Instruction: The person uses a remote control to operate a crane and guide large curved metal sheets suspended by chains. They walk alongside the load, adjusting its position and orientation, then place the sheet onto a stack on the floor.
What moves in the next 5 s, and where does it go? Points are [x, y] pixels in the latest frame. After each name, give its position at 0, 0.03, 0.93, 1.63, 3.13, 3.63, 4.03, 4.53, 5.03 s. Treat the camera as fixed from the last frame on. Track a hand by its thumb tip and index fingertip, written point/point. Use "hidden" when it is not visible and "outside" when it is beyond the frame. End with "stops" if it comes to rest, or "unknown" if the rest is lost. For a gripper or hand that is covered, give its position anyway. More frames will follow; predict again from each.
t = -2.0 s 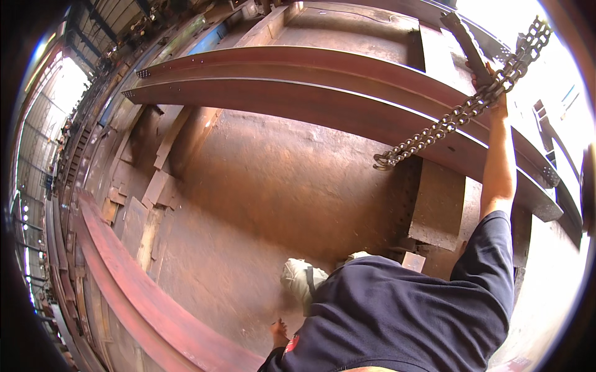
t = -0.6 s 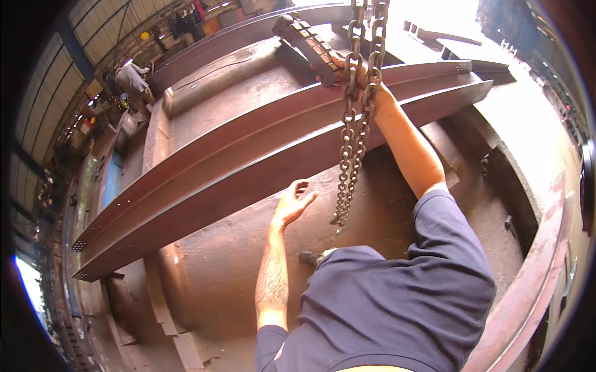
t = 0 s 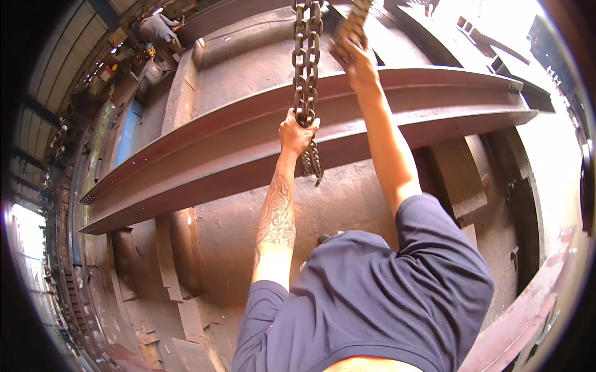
crane remote control: [354, 23] [363, 35] [291, 108] [347, 136] [347, 149] [360, 147] [367, 124] [447, 153] [424, 84]
lifting chain with hook: [300, 93] [296, 87] [270, 32] [268, 102] [268, 84] [270, 65] [240, 71] [274, 68] [267, 62]
lifting chain with hook: [313, 93] [309, 87] [288, 39] [373, 115] [378, 78] [384, 77] [389, 86] [426, 158] [417, 127]
left hand: [323, 123]/[309, 116] [317, 118]/[303, 111] [292, 112]/[291, 105] [292, 136]/[290, 139] [274, 125]/[267, 128] [281, 95]/[268, 95] [268, 95]/[265, 108] [279, 87]/[278, 95] [268, 96]/[260, 91]
right hand: [342, 39]/[347, 28] [348, 47]/[353, 36] [285, 107]/[283, 95] [342, 147]/[353, 126] [345, 144]/[350, 132] [356, 138]/[360, 129] [362, 122]/[374, 111] [447, 130]/[448, 122] [418, 61]/[420, 57]

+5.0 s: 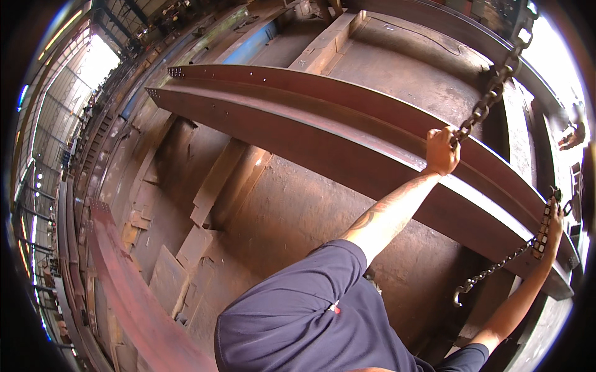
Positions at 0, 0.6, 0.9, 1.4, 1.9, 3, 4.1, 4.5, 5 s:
crane remote control: [545, 226] [542, 208] [522, 205] [501, 160] [506, 168] [494, 159] [476, 138] [483, 130] [479, 144]
lifting chain with hook: [479, 112] [472, 103] [472, 111] [473, 117] [456, 112] [456, 99] [448, 95] [451, 99] [432, 125]
lifting chain with hook: [517, 254] [530, 194] [543, 190] [521, 142] [527, 164] [519, 144] [504, 110] [507, 110] [495, 142]
left hand: [456, 141]/[454, 131] [459, 131]/[455, 115] [459, 136]/[455, 117] [463, 138]/[458, 116] [457, 130]/[451, 116] [459, 129]/[454, 123] [454, 127]/[446, 121] [455, 131]/[448, 125] [450, 136]/[444, 132]
right hand: [556, 206]/[557, 201] [550, 191]/[552, 187] [527, 185]/[530, 179] [498, 139]/[508, 137] [502, 157]/[515, 152] [485, 150]/[496, 148] [468, 136]/[479, 136] [473, 125]/[484, 119] [488, 141]/[484, 141]

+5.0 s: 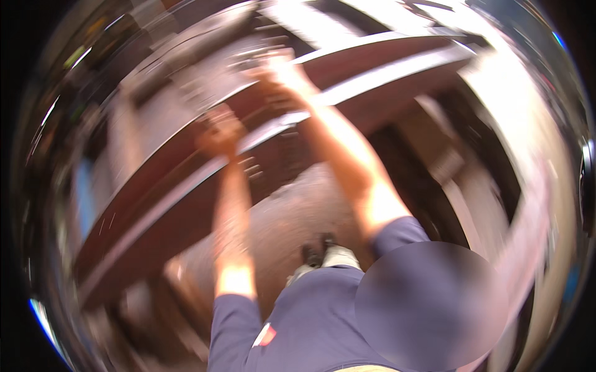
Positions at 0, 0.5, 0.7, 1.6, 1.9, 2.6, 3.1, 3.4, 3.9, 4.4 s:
crane remote control: [265, 74] [291, 74] [274, 78] [349, 77] [377, 69] [428, 81] [434, 111] [452, 144] [512, 177] [530, 223]
lifting chain with hook: [207, 116] [231, 104] [209, 103] [215, 102] [221, 83] [204, 45] [253, 173] [242, 135] [213, 113] [209, 107]
lifting chain with hook: [277, 56] [295, 122] [288, 68] [343, 109] [354, 98] [386, 117] [401, 122] [417, 140] [472, 169] [504, 224]
left hand: [228, 105]/[223, 107] [239, 110]/[235, 111] [230, 108]/[223, 103] [223, 103]/[220, 98] [230, 98]/[225, 94] [219, 67]/[207, 66] [214, 53]/[206, 49] [211, 57]/[209, 54] [189, 63]/[183, 63] [177, 55]/[172, 59]
right hand: [269, 64]/[269, 67] [274, 64]/[272, 69] [262, 70]/[278, 55] [323, 57]/[334, 43] [360, 50]/[362, 46] [413, 60]/[414, 45] [423, 99]/[425, 73] [444, 135]/[451, 104] [509, 165]/[519, 142] [533, 202]/[547, 194]

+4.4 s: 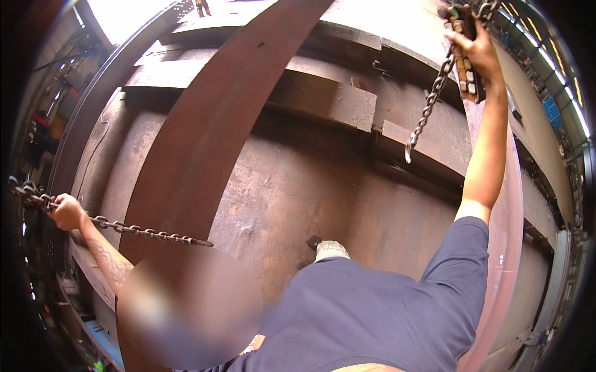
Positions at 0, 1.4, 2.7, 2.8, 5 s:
crane remote control: [465, 54] [270, 39] hidden hidden hidden
lifting chain with hook: [107, 224] [128, 263] [101, 263] [101, 268] [110, 280]
lifting chain with hook: [441, 82] [237, 87] [118, 136] [114, 142] [123, 173]
left hand: [56, 200]/[56, 207] [75, 235]/[74, 228] [68, 259]/[67, 258] [67, 262]/[65, 262] [49, 270]/[48, 266]
right hand: [447, 32]/[452, 14] [248, 37]/[248, 32] [110, 122]/[112, 113] [108, 127]/[109, 117] [132, 165]/[129, 145]

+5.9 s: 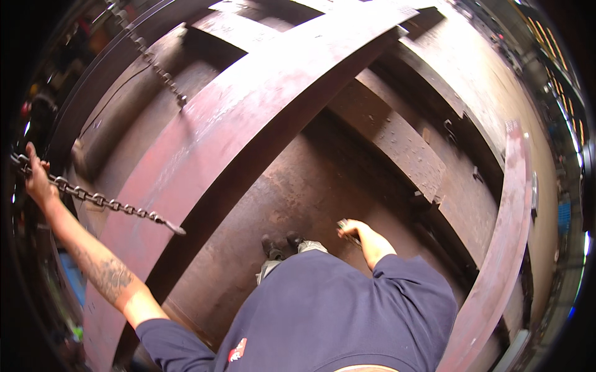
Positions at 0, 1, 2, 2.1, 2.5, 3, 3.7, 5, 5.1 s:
crane remote control: [348, 231] [346, 246] [328, 246] [332, 247] [327, 236] [323, 244] [324, 245] [317, 235] [328, 243]
lifting chain with hook: [93, 197] [129, 190] [177, 224] [180, 225] [183, 226] [146, 193] [122, 176] [138, 191] [162, 176]
left hand: [34, 149]/[41, 153] [56, 144]/[65, 152] [60, 130]/[67, 137] [60, 131]/[68, 137] [63, 133]/[74, 139] [86, 101]/[93, 103] [76, 128]/[82, 138] [55, 129]/[57, 127] [66, 104]/[68, 106]
right hand: [339, 237]/[341, 234] [332, 245]/[334, 247] [324, 251]/[322, 241] [325, 252]/[323, 241] [327, 246]/[324, 230] [322, 255]/[318, 231] [320, 256]/[322, 236] [313, 245]/[313, 222] [323, 254]/[325, 230]

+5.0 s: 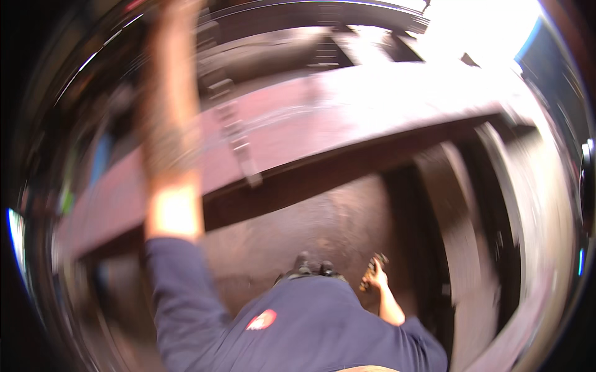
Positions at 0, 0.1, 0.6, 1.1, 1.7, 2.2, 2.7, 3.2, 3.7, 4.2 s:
crane remote control: [372, 272] [375, 285] [379, 273] [368, 289] [363, 286] [355, 293] [344, 295] [324, 295] [307, 296] [285, 292]
lifting chain with hook: [226, 112] [267, 114] [267, 158] [250, 85] [305, 90] stops
left hand: outside outside outside outside/[220, 3] [271, 256]/[267, 254] [258, 246]/[258, 250] [249, 257]/[247, 254] [230, 259]/[229, 257] [211, 262]/[210, 264] [161, 250]/[168, 250]
right hand: [362, 280]/[375, 258] [363, 294]/[379, 271] [367, 281]/[380, 259] [361, 288]/[367, 278] [357, 286]/[361, 279] [348, 290]/[352, 285] [337, 295]/[342, 288] [317, 295]/[325, 286] [301, 294]/[309, 287] [278, 294]/[285, 286]

